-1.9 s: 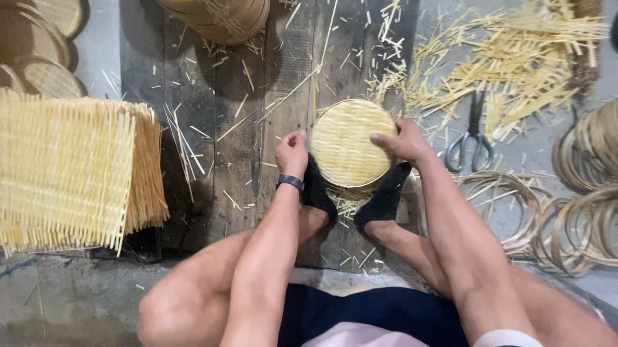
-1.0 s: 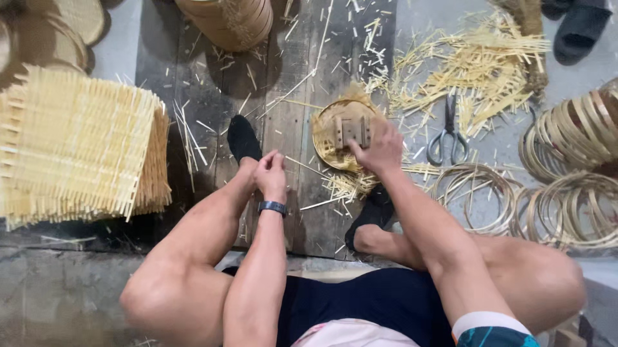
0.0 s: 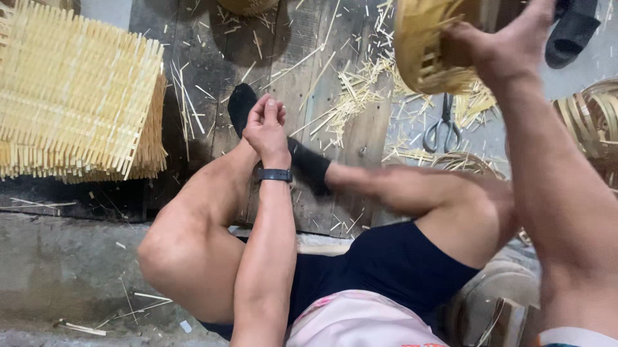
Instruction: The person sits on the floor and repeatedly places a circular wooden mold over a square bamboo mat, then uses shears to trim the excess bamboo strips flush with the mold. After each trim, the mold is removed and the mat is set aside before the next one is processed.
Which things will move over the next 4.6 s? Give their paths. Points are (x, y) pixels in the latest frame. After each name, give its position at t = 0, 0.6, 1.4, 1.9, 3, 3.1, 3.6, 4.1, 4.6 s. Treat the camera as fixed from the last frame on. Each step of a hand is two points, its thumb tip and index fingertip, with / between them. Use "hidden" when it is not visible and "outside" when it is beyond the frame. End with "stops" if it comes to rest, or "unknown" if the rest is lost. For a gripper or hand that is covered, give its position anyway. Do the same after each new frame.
round wooden mold with block handle: (454, 40) (459, 55) (356, 82) (355, 97) (354, 95) (353, 96) (354, 96) (354, 99) (355, 102)
round woven bamboo tray: (425, 40) (442, 55) (359, 78) (355, 93) (351, 96) (350, 97) (353, 95) (354, 98) (353, 102)
large metal shears: (444, 127) (444, 127) (444, 127) (428, 104) (422, 105) (386, 120) (392, 130) (386, 118) (384, 115)
left hand: (271, 104)/(269, 98) (274, 99)/(273, 94) (272, 100)/(268, 96) (355, 113)/(334, 90) (356, 121)/(349, 81) (356, 122)/(348, 80) (367, 112)/(337, 78) (364, 118)/(339, 80) (356, 129)/(350, 85)
right hand: (455, 31)/outside (453, 80)/(501, 8) (348, 108)/(371, 62) (415, 106)/(427, 102) (400, 104)/(404, 104) (376, 107)/(379, 116) (391, 137)/(409, 134) (395, 122)/(405, 119) (389, 119)/(401, 111)

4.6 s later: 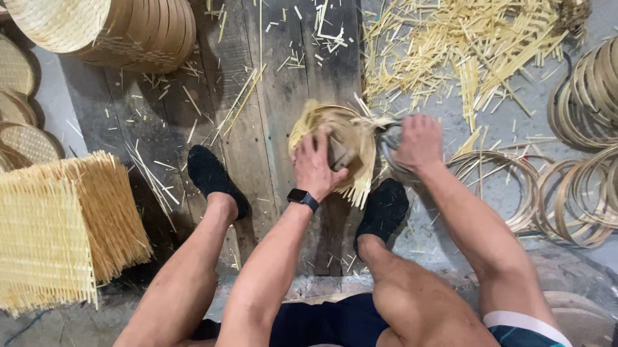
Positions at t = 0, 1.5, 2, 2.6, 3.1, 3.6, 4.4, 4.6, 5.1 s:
round wooden mold with block handle: (336, 144) (335, 154) (336, 156) (318, 149) (319, 151) stops
round woven bamboo tray: (333, 145) (329, 154) (326, 157) (316, 149) (317, 151) stops
large metal shears: (386, 132) (373, 130) (371, 128) (379, 132) (381, 139) (379, 134) (380, 144) (386, 143) (385, 139)
left hand: (344, 174)/(324, 126) (339, 180)/(318, 131) (325, 185)/(327, 136) (338, 161)/(282, 139) (341, 161)/(286, 140) (340, 172)/(295, 136) (331, 184)/(315, 130) (345, 164)/(302, 133) (340, 172)/(314, 130)
right hand: (392, 140)/(406, 126) (391, 136)/(399, 130) (387, 137)/(402, 129) (382, 147)/(405, 130) (387, 157)/(411, 141) (397, 141)/(401, 131) (391, 140)/(399, 129) (394, 140)/(402, 129) (397, 137)/(405, 129)

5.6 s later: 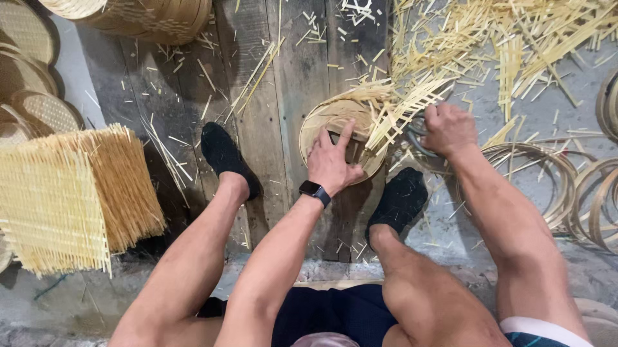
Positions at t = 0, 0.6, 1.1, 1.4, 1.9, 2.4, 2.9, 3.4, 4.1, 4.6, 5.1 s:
round wooden mold with block handle: (344, 140) (343, 139) (343, 139) (345, 142) (346, 145) (352, 160) (353, 161) (349, 160) (349, 151) (349, 142) (352, 129)
round woven bamboo tray: (343, 141) (342, 141) (341, 140) (343, 143) (344, 145) (353, 154) (354, 155) (349, 157) (350, 150) (349, 140) (344, 118)
large metal shears: (412, 129) (412, 131) (399, 118) (404, 119) (473, 100) (480, 102) stops
left hand: (358, 169)/(352, 117) (371, 146)/(332, 121) (366, 156)/(344, 126) (366, 165)/(354, 124) (366, 152)/(359, 123) (365, 116)/(362, 112) (367, 118)/(360, 113) (311, 140)/(307, 140) (306, 144)/(309, 145) (334, 175)/(336, 180) (317, 165)/(311, 144)
right hand: (422, 122)/(435, 116) (423, 131)/(434, 115) (427, 124)/(430, 115) (419, 122)/(426, 114) (457, 122)/(480, 116) (385, 141)/(389, 137) (384, 143)/(389, 140) (398, 120)/(399, 112) (392, 152)/(388, 147) (386, 156)/(389, 157) (386, 145)/(389, 131)

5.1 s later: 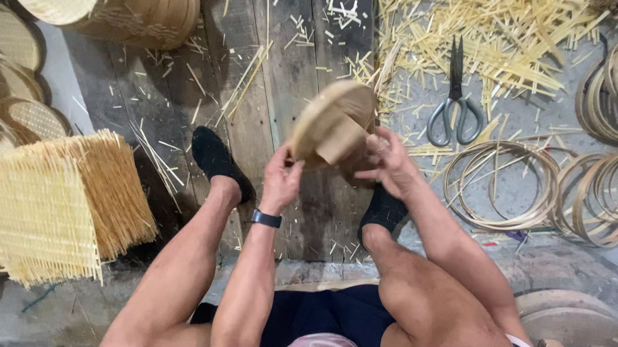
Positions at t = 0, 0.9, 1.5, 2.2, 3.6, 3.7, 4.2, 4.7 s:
round wooden mold with block handle: (338, 128) (350, 115) (421, 143) (362, 134) hidden hidden hidden hidden
round woven bamboo tray: (330, 118) (344, 92) (305, 154) hidden hidden hidden hidden hidden
square woven bamboo mat: (43, 219) (43, 219) (43, 219) (43, 219) (298, 134) (335, 134) (333, 120) (323, 116)
left hand: (304, 164)/(299, 144) (332, 87)/(329, 88) (279, 174)/(279, 180) (327, 129)/(336, 136) (310, 203)/(306, 194) (337, 204)/(335, 198) (291, 135)/(286, 133) (279, 136)/(275, 132)
right hand: (371, 143)/(375, 131) (344, 126)/(358, 113) (435, 150)/(423, 132) (408, 136)/(382, 125) (404, 134)/(381, 136) (380, 139)/(376, 131) (367, 136)/(376, 126) (373, 131)/(389, 121)

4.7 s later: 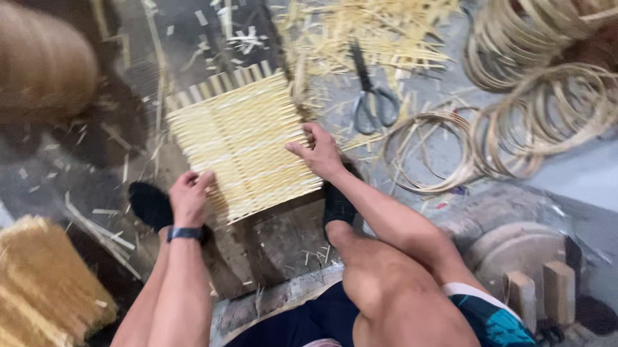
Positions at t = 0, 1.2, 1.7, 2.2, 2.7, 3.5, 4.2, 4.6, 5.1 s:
thin bamboo hoop: hidden (515, 128) (336, 247) (320, 237) (252, 176) (237, 146) (255, 146) (258, 138) (259, 139)
left hand: (210, 175)/(204, 172) (181, 151)/(175, 141) (234, 153)/(288, 183) (229, 165)/(266, 191) (156, 171)/(180, 188) (166, 160)/(180, 170) (210, 160)/(204, 156) (214, 157)/(208, 156) (215, 155)/(211, 155)
right hand: (294, 143)/(306, 130) (524, 65)/(541, 66) (261, 233)/(248, 219) (252, 205)/(252, 193) (302, 100)/(289, 123) (294, 118)/(297, 96) (295, 129)/(298, 113) (296, 122)/(302, 116) (299, 122)/(304, 114)

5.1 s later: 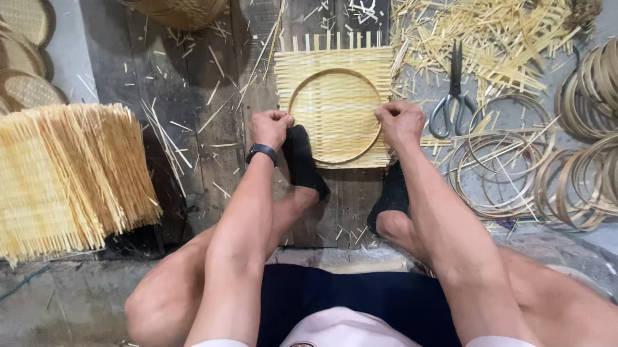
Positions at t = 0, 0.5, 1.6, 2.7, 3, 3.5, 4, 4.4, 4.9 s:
square woven bamboo mat: (334, 104) (334, 104) (348, 97) (333, 114) (331, 118) (328, 117) (325, 119) (327, 124) (356, 82)
thin bamboo hoop: (335, 117) (335, 117) (346, 115) (335, 122) (332, 124) (329, 125) (330, 125) (331, 129) (360, 93)
left hand: (289, 118)/(285, 118) (290, 121)/(285, 120) (329, 75)/(324, 77) (327, 77)/(322, 82) (325, 80)/(319, 86) (327, 82)/(318, 88) (296, 113)/(293, 120) (298, 111)/(300, 122) (316, 107)/(309, 101)
right hand: (378, 111)/(385, 107) (378, 111)/(384, 109) (318, 163)/(317, 130) (343, 78)/(343, 80) (352, 80)/(347, 88) (337, 72)/(335, 75) (300, 86)/(319, 86) (312, 81)/(323, 85) (436, 61)/(409, 75)

